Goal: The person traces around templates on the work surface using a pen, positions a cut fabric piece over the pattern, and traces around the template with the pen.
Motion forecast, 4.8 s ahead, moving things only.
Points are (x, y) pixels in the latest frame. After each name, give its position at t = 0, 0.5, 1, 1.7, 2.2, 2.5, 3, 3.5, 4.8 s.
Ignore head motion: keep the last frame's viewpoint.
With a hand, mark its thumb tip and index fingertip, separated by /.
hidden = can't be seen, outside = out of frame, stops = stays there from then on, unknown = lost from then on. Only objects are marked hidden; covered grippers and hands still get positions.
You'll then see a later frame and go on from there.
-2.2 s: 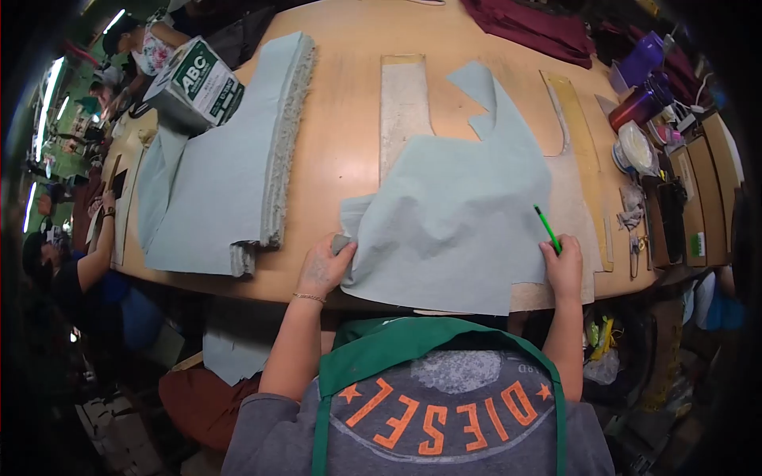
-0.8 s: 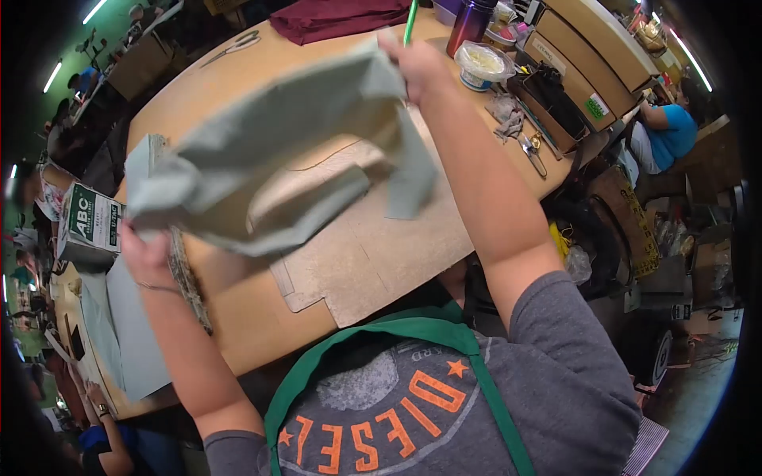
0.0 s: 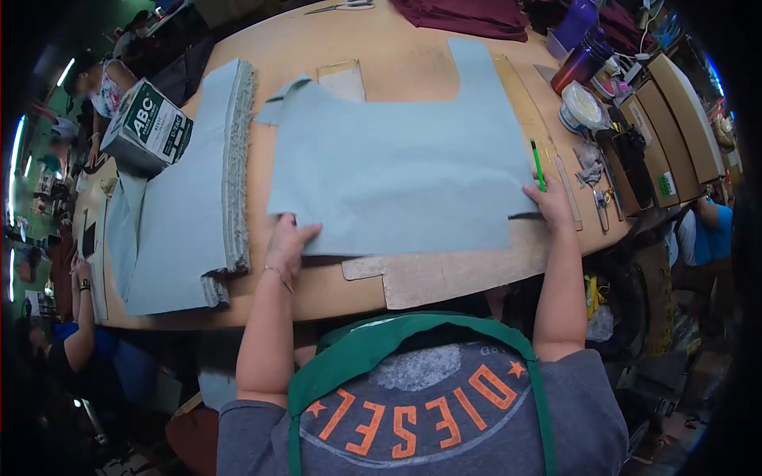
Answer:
light blue-grey cut fabric piece: (399, 178) (405, 206) (411, 198) (408, 206) (400, 207) (408, 203) (405, 201) (399, 188) (426, 219)
green pen: (538, 165) (473, 167) (462, 172) (465, 165) (462, 175) (464, 173) (466, 172) (465, 170) (463, 176)
left hand: (321, 220)/(315, 216) (309, 146)/(299, 130) (288, 85)/(286, 88) (342, 167)/(319, 150) (328, 151)/(308, 158) (284, 93)/(279, 95) (270, 91)/(268, 95) (212, 190)/(217, 197) (262, 345)/(257, 322)
right hand: (523, 187)/(531, 175) (480, 179)/(492, 180) (472, 182)/(481, 182) (473, 179)/(482, 176) (475, 186)/(480, 177) stops

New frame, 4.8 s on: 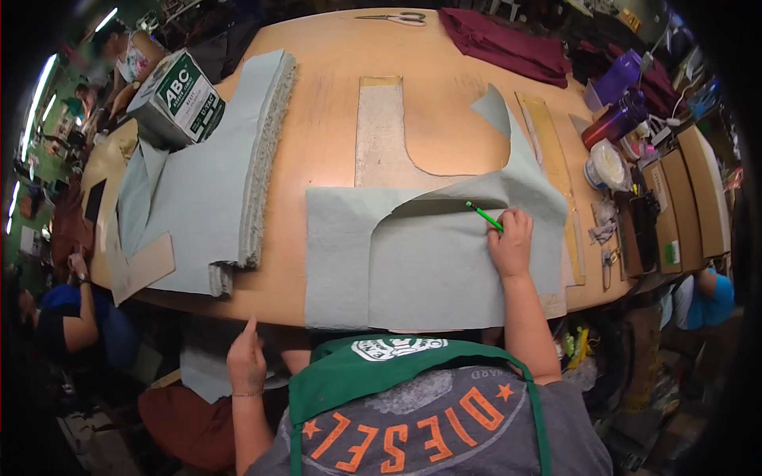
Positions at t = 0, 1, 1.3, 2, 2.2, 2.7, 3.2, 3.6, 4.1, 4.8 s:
light blue-grey cut fabric piece: (441, 250) (436, 237) (437, 235) (444, 230) (440, 230) (408, 228) (409, 221) (439, 140) stops
U-shaped cardboard template: (383, 149) (383, 149) (383, 149) (383, 149) (383, 149) (550, 214) (606, 185) (652, 184) (676, 243) (424, 227)
green pen: (485, 215) (485, 218) (544, 169) (553, 113) (563, 162) (578, 204) (687, 238) (679, 270) (685, 368) (577, 210)
left hand: (259, 342)/(259, 320) (411, 162)/(405, 118) (383, 193)/(369, 162) (385, 193)/(369, 162) (380, 188)/(366, 158) (366, 245)/(341, 204) (381, 265)/(360, 211) (474, 302)/(480, 251) (473, 292)/(475, 245) (310, 184)/(304, 166)
right hand: (494, 227)/(501, 222) (495, 229)/(502, 225) (539, 176)/(547, 181) (544, 125)/(554, 114) (559, 175)/(568, 171) (563, 223)/(563, 218) (660, 221)/(667, 215) (665, 234)/(670, 234) (679, 331)/(686, 330) (557, 219)/(560, 213)

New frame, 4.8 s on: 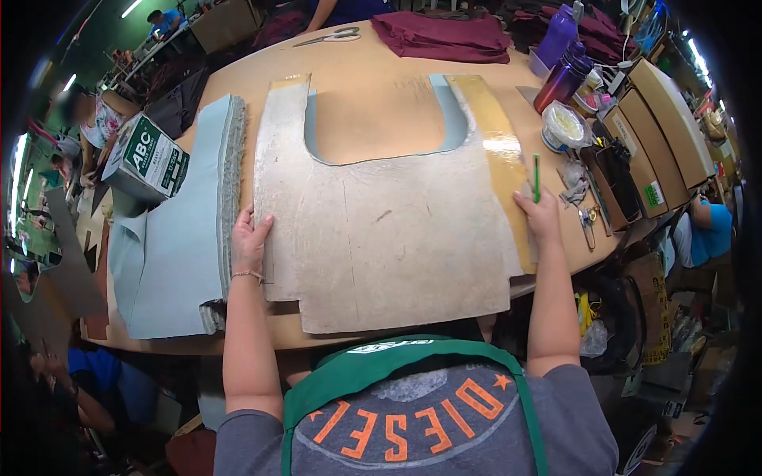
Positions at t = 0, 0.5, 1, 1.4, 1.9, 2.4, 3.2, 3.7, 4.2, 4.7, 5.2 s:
U-shaped cardboard template: (393, 232) (395, 228) (398, 212) (393, 210) (387, 212) (385, 211) (395, 215) stops
green pen: (536, 178) (518, 183) (522, 218) (522, 176) stops
left hand: (271, 216)/(264, 200) (296, 239)/(275, 209) (362, 295)/(354, 268) (281, 226)/(275, 221) (291, 226)/(276, 218) (294, 233)/(282, 218) stops
right hand: (516, 193)/(520, 186) (505, 205)/(524, 193) (516, 233)/(531, 221) (515, 192)/(521, 190) (513, 190)/(520, 188) (512, 192)/(522, 191) (508, 200)/(516, 191) (508, 199)/(519, 193) (509, 203)/(518, 194) (511, 205)/(518, 195) (510, 198)/(520, 193)

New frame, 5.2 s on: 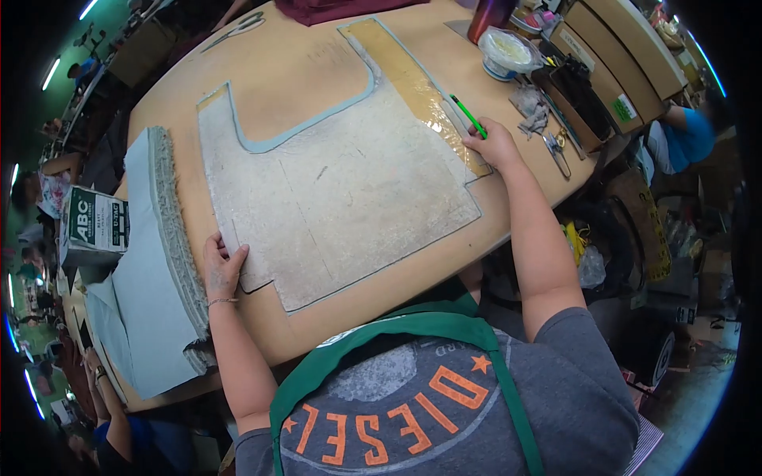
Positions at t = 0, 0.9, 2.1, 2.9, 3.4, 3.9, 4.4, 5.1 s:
green pen: (469, 117) (469, 116) (475, 112) (475, 112) (475, 112) (525, 139) (358, 261) (377, 249)
left hand: (245, 248)/(224, 234) (244, 247)/(223, 233) (245, 247)/(220, 233) (245, 244)/(221, 233) (244, 247)/(219, 231) (254, 261)/(245, 246) (279, 279)/(255, 247) (293, 298)/(263, 237)
right hand: (463, 142)/(473, 134) (463, 141)/(472, 134) (466, 136)/(474, 132) (466, 134)/(474, 131) (467, 136)/(475, 131) (519, 125)/(508, 132) (326, 280)/(330, 275) (346, 277)/(350, 270)

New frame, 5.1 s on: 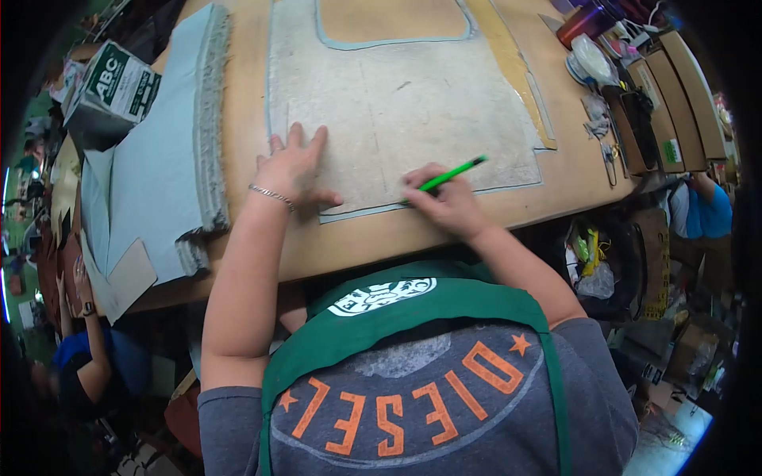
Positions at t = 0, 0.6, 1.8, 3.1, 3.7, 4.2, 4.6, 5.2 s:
green pen: (450, 175) (441, 174) (603, 172) (632, 189) (585, 143) (571, 162) (574, 166) (570, 139)
left hand: (333, 205)/(320, 130) (329, 202)/(319, 129) (327, 199)/(323, 131) (326, 201)/(319, 132) (502, 164)/(508, 146) (526, 169)/(532, 153) stops
right hand: (408, 194)/(413, 188) (397, 191)/(407, 188) (573, 168)/(578, 168) (622, 179)/(617, 178) (569, 132)/(564, 138) (549, 150)/(550, 154) (549, 154)/(549, 159) (547, 135)/(545, 142)

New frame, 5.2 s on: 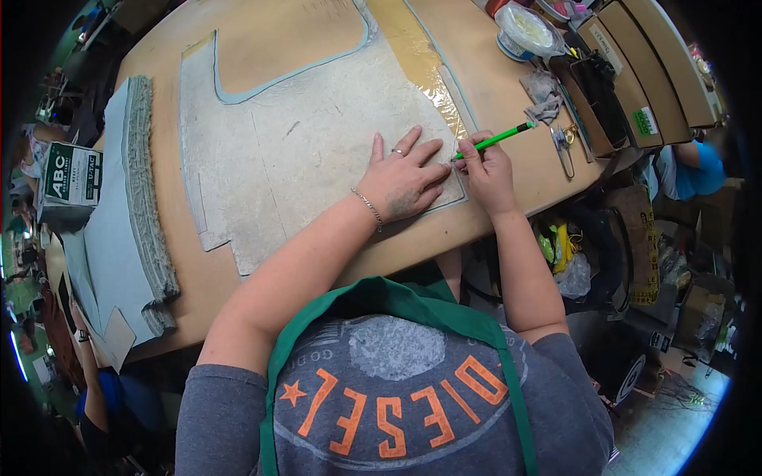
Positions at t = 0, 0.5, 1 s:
green pen: (494, 140) (536, 137) (542, 145)
left hand: (435, 192)/(443, 170) (434, 191)/(443, 170) (350, 161)/(354, 142)
right hand: (461, 143)/(464, 150) (504, 136)/(506, 141) (530, 132)/(522, 136)

